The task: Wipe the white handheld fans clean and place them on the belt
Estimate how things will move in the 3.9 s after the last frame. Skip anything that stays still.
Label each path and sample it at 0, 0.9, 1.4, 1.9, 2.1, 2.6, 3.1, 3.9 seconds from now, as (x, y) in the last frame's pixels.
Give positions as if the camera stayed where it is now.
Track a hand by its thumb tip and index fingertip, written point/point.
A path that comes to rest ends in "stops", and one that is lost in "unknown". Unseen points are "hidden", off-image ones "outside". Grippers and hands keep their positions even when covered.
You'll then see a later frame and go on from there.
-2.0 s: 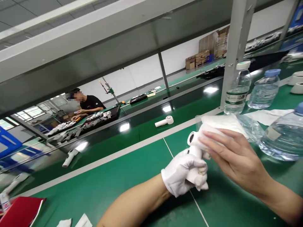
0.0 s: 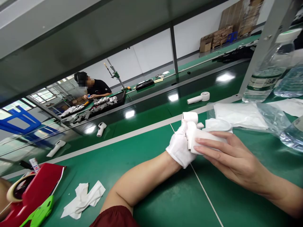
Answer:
white sponge block: (206, 141) (207, 146) (217, 148) (237, 123) (240, 120) (242, 120) (246, 117) (254, 115)
white handheld fan: (191, 127) (191, 127) (192, 126) (185, 120) (187, 121) (187, 119) (199, 118) (205, 121)
right hand: (209, 154)/(198, 147) (210, 157)/(194, 153) (216, 158)/(202, 156) (227, 137)/(228, 128) (229, 136)/(229, 125) (232, 132)/(238, 119) (235, 130)/(241, 117) (241, 126)/(249, 110)

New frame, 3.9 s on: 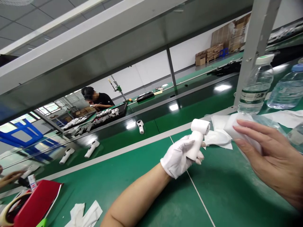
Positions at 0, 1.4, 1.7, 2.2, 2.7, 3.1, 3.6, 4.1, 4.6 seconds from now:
white sponge block: (242, 131) (215, 133) (233, 131) (223, 140) (220, 135) (217, 136) (204, 146) (209, 139) (200, 156)
white handheld fan: (197, 137) (200, 109) stops
white handheld fan: (141, 127) (162, 115) (186, 131) (201, 154) (206, 156) (203, 149) (196, 151) (197, 150) (188, 138)
left hand: (197, 142)/(201, 140) (207, 119)/(203, 123) (192, 133)/(195, 129) (211, 162)/(212, 158) (218, 170)/(217, 161) (210, 166)/(206, 157) (188, 148)/(187, 152) (194, 135)/(208, 150) (179, 133)/(197, 142)
right hand: (234, 141)/(236, 126) (213, 144)/(210, 134) (229, 140)/(224, 128) (220, 153)/(214, 143) (223, 150)/(215, 138) (223, 149)/(215, 135) (209, 159)/(196, 149) (211, 153)/(202, 142) (205, 170)/(192, 164)

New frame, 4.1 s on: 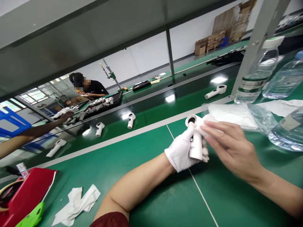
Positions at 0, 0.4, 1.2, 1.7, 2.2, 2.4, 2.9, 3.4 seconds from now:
white sponge block: (208, 125) (198, 142) (205, 140) (207, 139) (205, 141) (205, 142) (227, 123) (233, 119)
white handheld fan: (195, 136) (185, 125) (183, 130) (183, 129) (186, 127) (185, 126) (180, 123) (183, 121)
left hand: (193, 122)/(206, 136) (177, 121)/(195, 129) (178, 121)/(190, 126) (178, 118)/(190, 124) (186, 121)/(202, 129) (178, 119)/(194, 124) (194, 123)/(192, 125) (191, 120)/(195, 134)
right hand: (208, 139)/(202, 127) (201, 155)/(190, 149) (205, 154)/(194, 148) (207, 154)/(196, 147) (206, 155)/(193, 151) (207, 153)/(192, 150) (219, 136)/(220, 125) (224, 132)/(231, 119)

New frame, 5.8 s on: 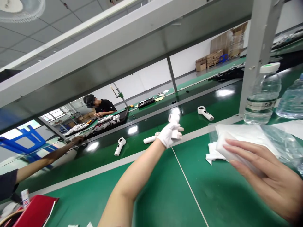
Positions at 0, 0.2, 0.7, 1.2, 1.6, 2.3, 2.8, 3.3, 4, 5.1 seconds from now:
white sponge block: (233, 150) (237, 150) (228, 155) (218, 153) (221, 164) (213, 169) (211, 175) (212, 179) (216, 180) (242, 151)
white handheld fan: (174, 125) (191, 152) (212, 177) (212, 170) (200, 166) (199, 162) (192, 156) (197, 159) (190, 157) (187, 154)
left hand: (180, 125)/(182, 127) (197, 154)/(201, 149) (227, 193)/(223, 180) (199, 165)/(200, 158) (193, 159)/(189, 165) (192, 147)/(212, 158) (183, 147)/(204, 157) (196, 151)/(213, 166) (185, 143)/(204, 155) (175, 141)/(199, 167)
right hand: (234, 161)/(224, 147) (235, 162)/(228, 146) (229, 170)/(217, 156) (229, 164)/(215, 152) (221, 180)/(206, 169) (216, 186)/(202, 173) (215, 192)/(201, 183) (212, 194)/(196, 186) (220, 192)/(201, 186) (236, 162)/(233, 152)

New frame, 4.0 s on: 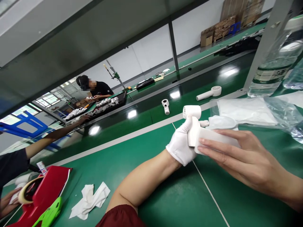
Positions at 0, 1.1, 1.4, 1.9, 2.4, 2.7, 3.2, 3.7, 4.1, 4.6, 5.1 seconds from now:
white sponge block: (215, 142) (248, 113) (245, 115) (238, 121) (236, 121) (236, 121) (235, 120) (237, 118) (239, 116) (237, 115) (247, 132)
white handheld fan: (193, 125) (190, 123) (200, 130) (209, 146) (215, 150) (193, 127) (188, 121) (193, 121) (197, 124) (198, 127) (198, 129)
left hand: (188, 115)/(206, 123) (178, 112)/(200, 134) (227, 144)/(215, 129) (215, 138)/(218, 133) (212, 137)/(217, 132) (184, 112)/(207, 126) (199, 123)/(193, 123) (211, 134)/(199, 124) (196, 119)/(204, 121) (207, 134)/(199, 124) (216, 123)/(214, 119)
right hand: (217, 152)/(202, 147) (236, 127)/(238, 115) (237, 127)/(231, 113) (232, 130)/(229, 110) (231, 130)/(227, 111) (232, 130)/(227, 112) (230, 132)/(225, 115) (231, 131)/(227, 115) (234, 128)/(229, 112) (234, 129)/(230, 113) (213, 145)/(207, 132)

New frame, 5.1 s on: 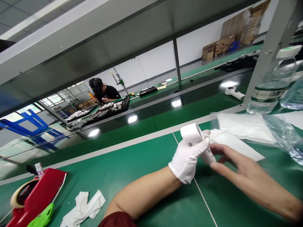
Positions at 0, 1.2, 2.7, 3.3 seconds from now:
white handheld fan: (198, 143) (225, 152) (198, 136) (200, 135)
left hand: (215, 139)/(213, 134) (222, 144)/(226, 152) (187, 125)/(206, 129) (191, 127)/(206, 130)
right hand: (212, 159)/(207, 146) (226, 156)/(220, 171) (235, 137)/(226, 152) (238, 136)/(228, 150)

